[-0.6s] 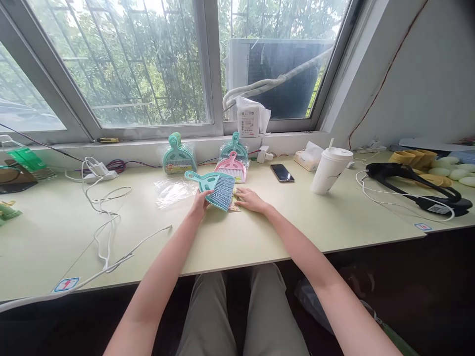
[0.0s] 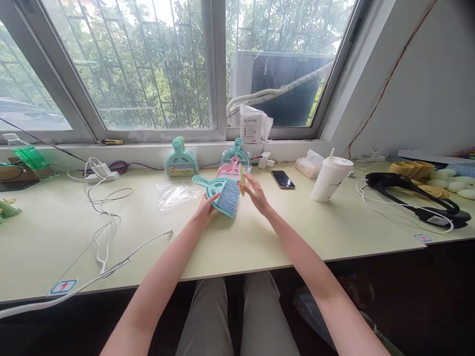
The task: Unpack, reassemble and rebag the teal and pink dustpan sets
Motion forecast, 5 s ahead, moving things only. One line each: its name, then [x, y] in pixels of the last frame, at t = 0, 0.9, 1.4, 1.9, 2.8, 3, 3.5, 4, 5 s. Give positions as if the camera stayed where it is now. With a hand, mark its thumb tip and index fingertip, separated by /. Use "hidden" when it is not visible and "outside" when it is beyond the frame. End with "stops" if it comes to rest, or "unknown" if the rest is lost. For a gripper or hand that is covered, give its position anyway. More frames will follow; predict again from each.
yellow printed label card: [242, 180] [233, 240] [231, 242] [228, 233] [233, 198] [229, 192] [233, 188] [233, 189] [237, 191]
left hand: [221, 192]/[217, 188] [217, 195]/[211, 186] [211, 192]/[206, 185] [216, 194]/[212, 188] [228, 198]/[221, 185] [224, 194]/[216, 183] [224, 196]/[219, 184] [226, 198]/[222, 184] [194, 202]/[197, 192]
right hand: [243, 186]/[241, 176] [226, 216]/[222, 212] [219, 242]/[212, 237] [227, 212]/[224, 212] [244, 187]/[244, 186] [241, 186]/[247, 176] [234, 194]/[236, 187] [234, 193]/[233, 191] [239, 195]/[237, 194]

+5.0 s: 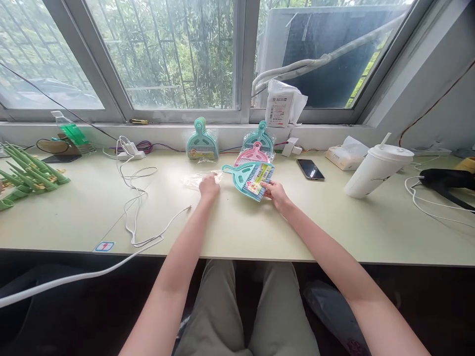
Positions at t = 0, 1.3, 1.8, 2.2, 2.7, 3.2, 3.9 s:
teal dustpan and brush set: [250, 178] [250, 180] [248, 179] [247, 180] [251, 171] [257, 166] [253, 170]
clear plastic bag: [197, 182] [219, 167] [224, 164] [224, 166] [232, 149] [239, 143] [219, 141]
left hand: [214, 186]/[217, 177] [225, 177]/[226, 173] [235, 175]/[237, 173] [234, 177]/[239, 178] [220, 163]/[204, 156] [239, 170]/[233, 159] [208, 166]/[202, 154]

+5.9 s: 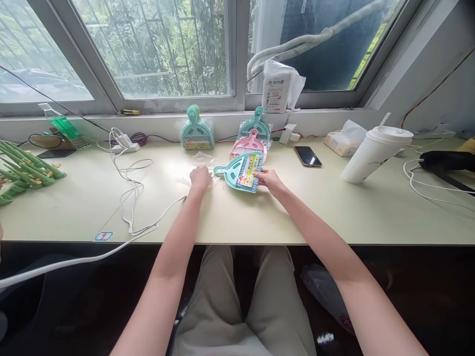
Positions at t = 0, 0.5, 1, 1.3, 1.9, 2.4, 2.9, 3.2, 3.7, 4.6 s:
teal dustpan and brush set: [241, 172] [239, 173] [241, 168] [246, 159] [256, 147] [257, 146] [255, 148] [251, 149] [255, 148] [257, 151]
yellow printed label card: [249, 170] [247, 171] [246, 169] [252, 163] [261, 157] [264, 157] [262, 160] [256, 161] [259, 161] [259, 167]
clear plastic bag: [197, 165] [205, 161] [214, 156] [227, 144] [243, 142] [247, 144] [246, 145] [241, 144] [246, 145] [251, 149]
right hand: [252, 174]/[251, 172] [250, 175]/[249, 173] [247, 172]/[247, 170] [252, 166]/[253, 166] [259, 162]/[261, 162] [260, 161]/[262, 162] [258, 163]/[260, 163] [253, 164]/[256, 163] [255, 164]/[258, 162] [272, 156]/[271, 159]

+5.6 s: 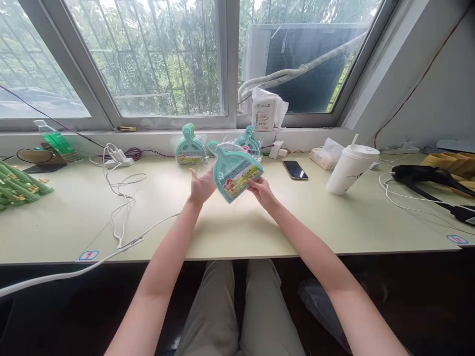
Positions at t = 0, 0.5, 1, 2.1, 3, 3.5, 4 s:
teal dustpan and brush set: [235, 170] [224, 178] [236, 170] [240, 167] [235, 169] [225, 170] [229, 175]
yellow printed label card: [241, 179] [231, 186] [240, 178] [243, 178] [238, 182] [229, 180] [231, 185]
clear plastic bag: [231, 168] [224, 176] [236, 169] [240, 167] [235, 170] [225, 172] [229, 177]
left hand: [200, 165]/[223, 165] [220, 173]/[233, 173] [211, 168]/[230, 167] [234, 181]/[231, 169] [230, 182]/[224, 169] [221, 182]/[217, 175] [222, 182]/[223, 179]
right hand: [247, 179]/[247, 176] [239, 184]/[238, 181] [246, 179]/[248, 176] [249, 178]/[251, 174] [248, 179]/[246, 182] [256, 187]/[244, 176] [251, 182]/[244, 180]

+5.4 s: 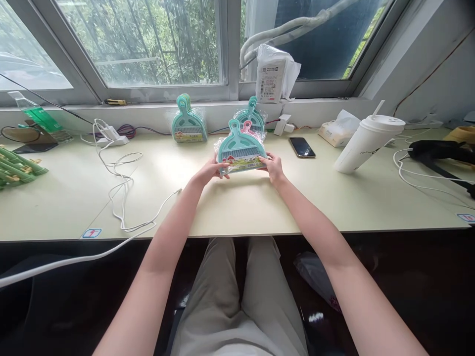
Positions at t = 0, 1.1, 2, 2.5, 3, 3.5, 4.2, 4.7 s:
teal dustpan and brush set: [240, 149] [242, 140] [220, 147] [185, 132] [185, 129] stops
yellow printed label card: [243, 163] [242, 157] [219, 161] [186, 144] [186, 140] stops
clear plastic bag: [240, 151] [242, 142] [220, 149] [185, 133] [185, 130] stops
right hand: [259, 157]/[261, 155] [258, 153]/[264, 155] [234, 161]/[237, 153] [204, 147]/[199, 134] [203, 143]/[204, 122] [199, 133]/[204, 121] [198, 136]/[195, 119] [261, 150]/[269, 146]

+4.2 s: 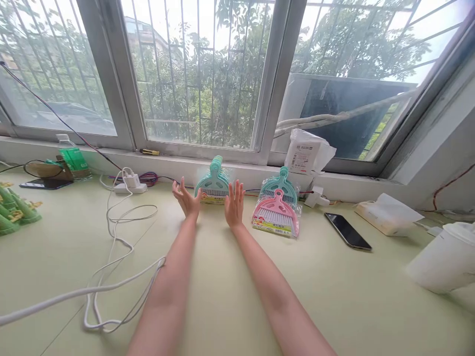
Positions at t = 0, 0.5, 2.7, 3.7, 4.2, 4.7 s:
pink dustpan and brush set: [276, 214] [276, 214] [276, 228] [302, 230] [284, 234] [282, 231]
clear plastic bag: [276, 216] [276, 216] hidden [211, 235] stops
right hand: [230, 197]/[232, 181] [303, 225]/[311, 220] [301, 243]/[298, 246] [323, 246]/[325, 238] [334, 239]/[330, 225] [273, 230]/[274, 225]

